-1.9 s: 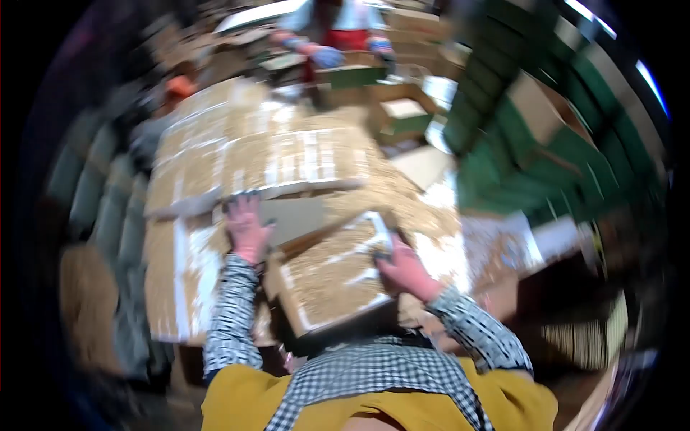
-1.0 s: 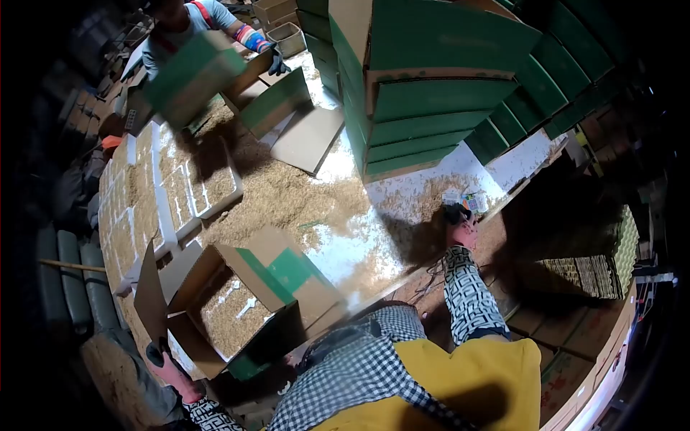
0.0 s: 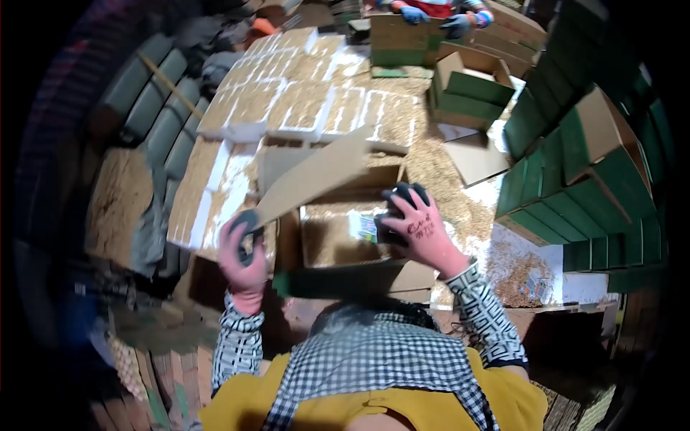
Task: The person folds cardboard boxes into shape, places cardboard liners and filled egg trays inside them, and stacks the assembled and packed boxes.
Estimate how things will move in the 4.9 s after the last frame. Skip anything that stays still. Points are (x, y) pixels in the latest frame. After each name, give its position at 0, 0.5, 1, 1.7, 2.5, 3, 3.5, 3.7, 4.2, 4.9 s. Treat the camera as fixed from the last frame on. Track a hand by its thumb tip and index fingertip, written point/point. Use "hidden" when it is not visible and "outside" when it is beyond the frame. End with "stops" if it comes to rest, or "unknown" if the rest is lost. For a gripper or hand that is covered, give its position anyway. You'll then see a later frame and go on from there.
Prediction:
green and brown cardboard box: (340, 235) (343, 234) (355, 229) (658, 162) (621, 121) stops
green and brown cardboard box: (412, 280) (412, 280) (412, 280) (412, 280) (340, 238) (293, 232) (335, 262) (341, 268) (339, 234) (311, 215)
flat cardboard liner sheet: (313, 178) (338, 228) (329, 230) (645, 135) hidden hidden hidden hidden hidden hidden
left hand: (262, 239)/(255, 224) (314, 268)/(327, 249) (324, 237)/(309, 220) (594, 184)/(599, 160) (283, 228)/(269, 222) (226, 174)/(235, 164) (306, 243)/(299, 223) (272, 256)/(291, 236) (268, 221)/(270, 213) (191, 168)/(189, 169)
right hand: (406, 231)/(401, 213) (377, 245)/(369, 228) (385, 224)/(405, 207) unknown

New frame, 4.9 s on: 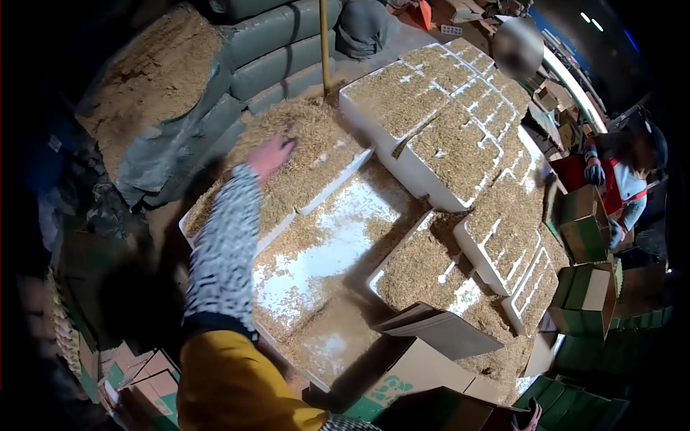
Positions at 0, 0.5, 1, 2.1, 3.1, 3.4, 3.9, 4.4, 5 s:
green and brown cardboard box: (453, 413) (451, 419) outside outside outside outside outside (463, 427) hidden
white foam egg tray filled with husks: (221, 221) (237, 221) (257, 295) outside outside hidden hidden hidden hidden
flat cardboard liner sheet: (447, 332) (447, 332) (447, 332) (467, 334) (504, 354) (488, 410) outside (436, 402) hidden
left hand: (290, 147)/(282, 137) (193, 253)/(184, 248) (225, 344)/(225, 317) (470, 380)/(495, 360) outside/(514, 430) outside outside outside/(449, 429) unknown
right hand: (514, 416)/(535, 398) (518, 412)/(538, 398) outside/(549, 418) outside outside outside outside outside/(504, 424) unknown

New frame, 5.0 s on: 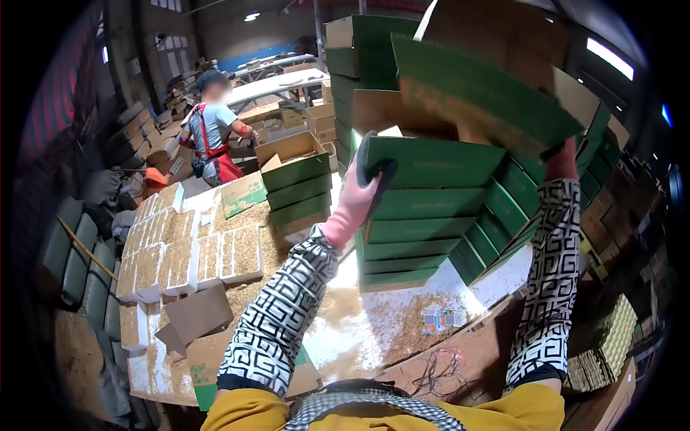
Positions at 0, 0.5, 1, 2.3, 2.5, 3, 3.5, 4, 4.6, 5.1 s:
green and brown cardboard box: (491, 81) (254, 163) stops
green and brown cardboard box: (221, 366) (221, 366) (217, 364) (199, 367) (213, 360) (230, 354) (204, 349) (204, 376) (255, 392) (231, 370)
white foam egg tray filled with husks: (134, 326) (134, 326) (134, 326) (134, 326) (134, 326) (133, 327) (131, 328) (202, 315) (230, 356) (236, 356)
left hand: (385, 170)/(371, 135) (286, 265)/(263, 241) (185, 370)/(185, 369) (162, 383)/(161, 364) (202, 364)/(194, 351) (138, 351)/(141, 363) (128, 342)/(131, 342) (164, 350)/(168, 340) (191, 364)/(201, 355) (195, 341)/(199, 333)
right hand: (559, 116)/(544, 99) (488, 215)/(481, 198) (271, 332)/(287, 321) (257, 324)/(255, 321) (257, 300)/(256, 299) (271, 344)/(262, 313) (244, 341)/(230, 316) (232, 318)/(235, 303) (239, 376)/(260, 337) (239, 372)/(260, 335)

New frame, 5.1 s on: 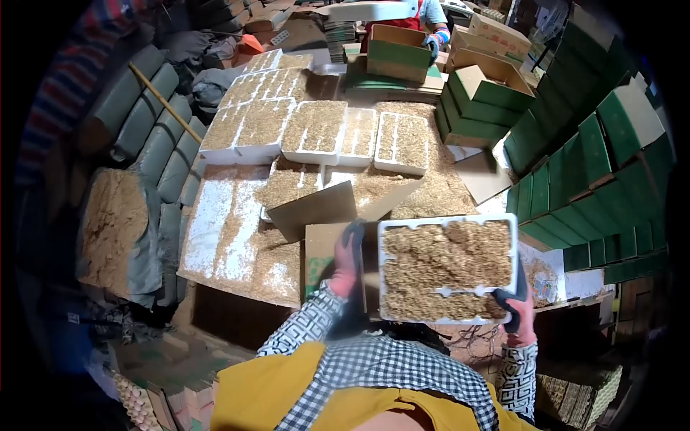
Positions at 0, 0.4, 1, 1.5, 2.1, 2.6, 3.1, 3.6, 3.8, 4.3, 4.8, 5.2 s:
green and brown cardboard box: (374, 275) (389, 268) (382, 262) (382, 262) (382, 262) (389, 256) (387, 249) hidden hidden hidden hidden hidden
white foam egg tray filled with husks: (447, 269) (399, 267) (391, 268) (391, 268) hidden hidden hidden hidden hidden hidden hidden hidden
flat cardboard liner sheet: (388, 199) (387, 181) (386, 156) (351, 208) (404, 259) (391, 261) (390, 261) hidden hidden hidden hidden hidden
stack of green cardboard boxes: (577, 194) (577, 194) (577, 194) (577, 194) (577, 194) (577, 194) (577, 194) (577, 194) (577, 194) (577, 194) (616, 157) (614, 183)
left hand: (355, 231)/(359, 222) (329, 209)/(336, 204) (373, 166)/(361, 155) (338, 234)/(340, 225) (383, 266)/(366, 234) (363, 287)/(368, 268) (360, 259)/(355, 248) (658, 160)/(655, 130) (642, 164)/(645, 128) (548, 212)/(546, 164) (556, 208)/(550, 179) (562, 209)/(552, 183)
right hand: (501, 296)/(511, 255) (445, 278)/(461, 258) (545, 268)/(550, 269) (544, 276)/(548, 271) (437, 271)/(426, 242) (457, 251)/(449, 236) (449, 255)/(459, 219) unknown

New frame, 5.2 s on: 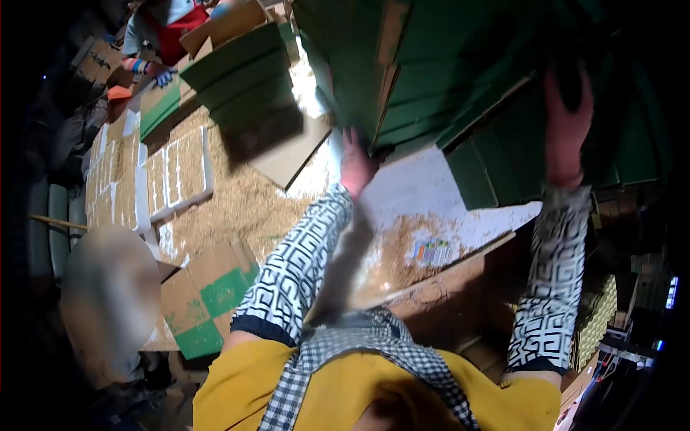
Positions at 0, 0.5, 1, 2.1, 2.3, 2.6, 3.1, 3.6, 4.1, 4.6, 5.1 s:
green and brown cardboard box: (210, 300) (218, 298) (234, 290) (206, 317) (203, 314) (192, 326) (208, 308) (171, 314) (180, 314) (210, 308) (198, 302)
white foam egg tray filled with husks: (131, 204) (131, 204) (131, 204) (131, 204) (131, 204) (131, 204) (131, 204) (142, 198) (142, 209) (183, 310) (202, 301)
stack of green cardboard boxes: (431, 75) (349, 122) stops
pile of small colorful printed cards: (431, 252) (407, 260) (344, 280) stops
left hand: (388, 150)/(351, 120) (224, 299)/(219, 289) (185, 315)/(168, 316) (187, 381)/(182, 359) (192, 398)/(185, 357) (164, 340)/(143, 326) (155, 332)/(141, 315) (151, 328)/(137, 307) (145, 316)/(144, 304) (160, 307)/(166, 294) (135, 279)/(126, 266)
right hand: (538, 74)/(564, 52) (386, 259)/(403, 243) (266, 284)/(280, 262) (174, 297)/(149, 273) (175, 284)/(149, 260) (187, 345)/(160, 325) (202, 258)/(209, 247) (149, 204)/(152, 213) (135, 208)/(142, 206) (171, 315)/(179, 286) (203, 320)/(196, 304)

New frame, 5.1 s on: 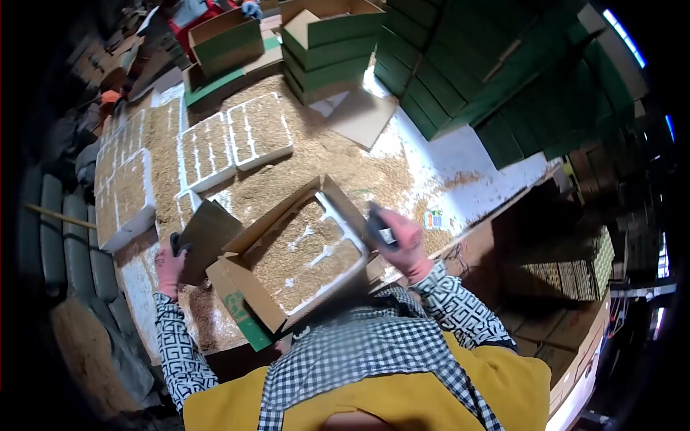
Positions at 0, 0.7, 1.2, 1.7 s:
flat cardboard liner sheet: (207, 239) (229, 223) (210, 253) (209, 256)
left hand: (186, 248)/(175, 232) (210, 275)/(200, 264) (198, 307)/(188, 295) (203, 311)/(191, 298)
right hand: (371, 233)/(374, 207) (444, 222)/(449, 205) (449, 215)/(447, 208) (445, 216)/(447, 213)

